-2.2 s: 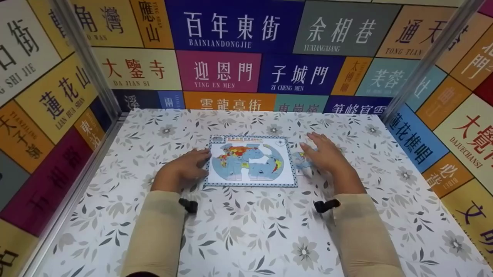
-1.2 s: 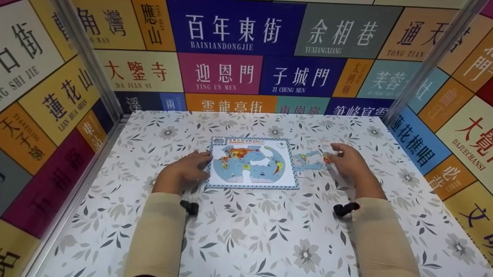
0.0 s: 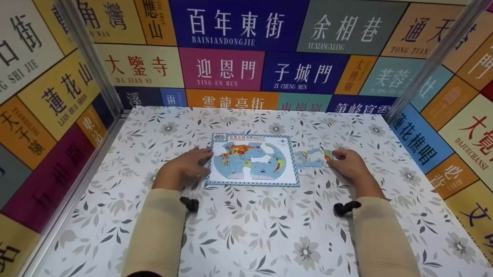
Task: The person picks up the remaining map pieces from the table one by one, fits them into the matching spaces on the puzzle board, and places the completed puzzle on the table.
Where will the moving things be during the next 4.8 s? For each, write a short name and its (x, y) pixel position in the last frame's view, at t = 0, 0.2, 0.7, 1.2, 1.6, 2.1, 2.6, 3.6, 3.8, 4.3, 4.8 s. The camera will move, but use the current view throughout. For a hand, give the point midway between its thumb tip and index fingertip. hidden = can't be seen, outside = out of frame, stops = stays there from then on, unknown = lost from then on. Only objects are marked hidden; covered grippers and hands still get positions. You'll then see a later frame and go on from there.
green and red map puzzle piece: (328, 155) (328, 155) (327, 155) (327, 155) (326, 150) (318, 145) (298, 141) (272, 139) (270, 141) (268, 146) (266, 148)
right hand: (334, 153) (334, 153) (333, 153) (333, 152) (332, 147) (323, 141) (305, 138) (279, 135) (277, 137) (274, 143) (273, 145)

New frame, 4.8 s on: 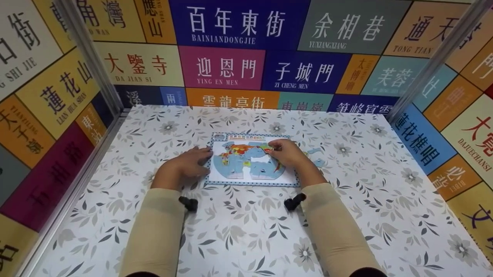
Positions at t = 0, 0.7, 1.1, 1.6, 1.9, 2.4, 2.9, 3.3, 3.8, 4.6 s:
right hand: (274, 145) (273, 145) (273, 145) (273, 144) (273, 144) (273, 144) (275, 141) (282, 137) (297, 135) (318, 138)

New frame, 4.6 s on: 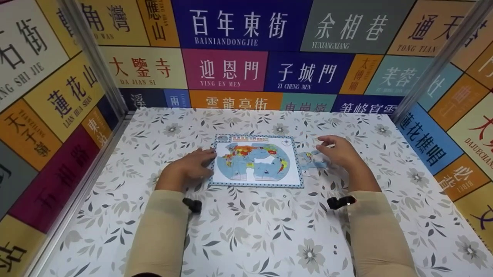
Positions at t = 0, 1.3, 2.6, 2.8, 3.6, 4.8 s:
wide blue ocean puzzle piece: (316, 165) (317, 164) (316, 161) (313, 159) (293, 155) (263, 157)
right hand: (322, 139) (327, 160) (325, 157) (323, 156) (303, 150) (275, 153)

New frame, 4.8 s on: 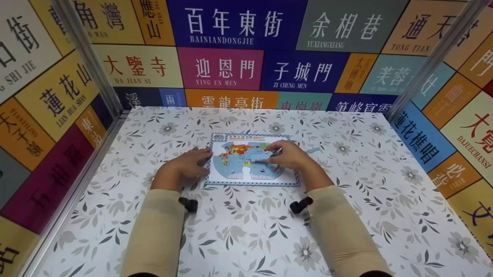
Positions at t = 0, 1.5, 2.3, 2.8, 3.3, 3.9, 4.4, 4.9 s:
right hand: (271, 152) (269, 154) (268, 156) (268, 157) (281, 147) (300, 141) (317, 139) (321, 144)

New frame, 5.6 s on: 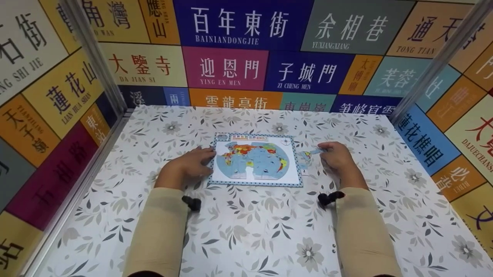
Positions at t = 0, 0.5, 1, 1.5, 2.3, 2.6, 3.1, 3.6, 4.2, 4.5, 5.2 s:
narrow blue puzzle piece: (317, 152) (315, 152) (314, 151) (310, 148) (290, 144) (280, 145) (262, 147) (245, 142) (239, 142) stops
right hand: (324, 147) (324, 149) (323, 148) (318, 144) (297, 142) (290, 143) (271, 144) (258, 139) (251, 138) stops

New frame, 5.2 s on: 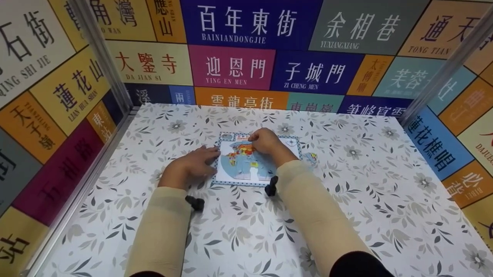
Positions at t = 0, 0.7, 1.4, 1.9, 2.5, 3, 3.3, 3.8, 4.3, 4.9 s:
right hand: (255, 140) (255, 140) (256, 136) (274, 133) (299, 137) (316, 146) (316, 153) (313, 164) stops

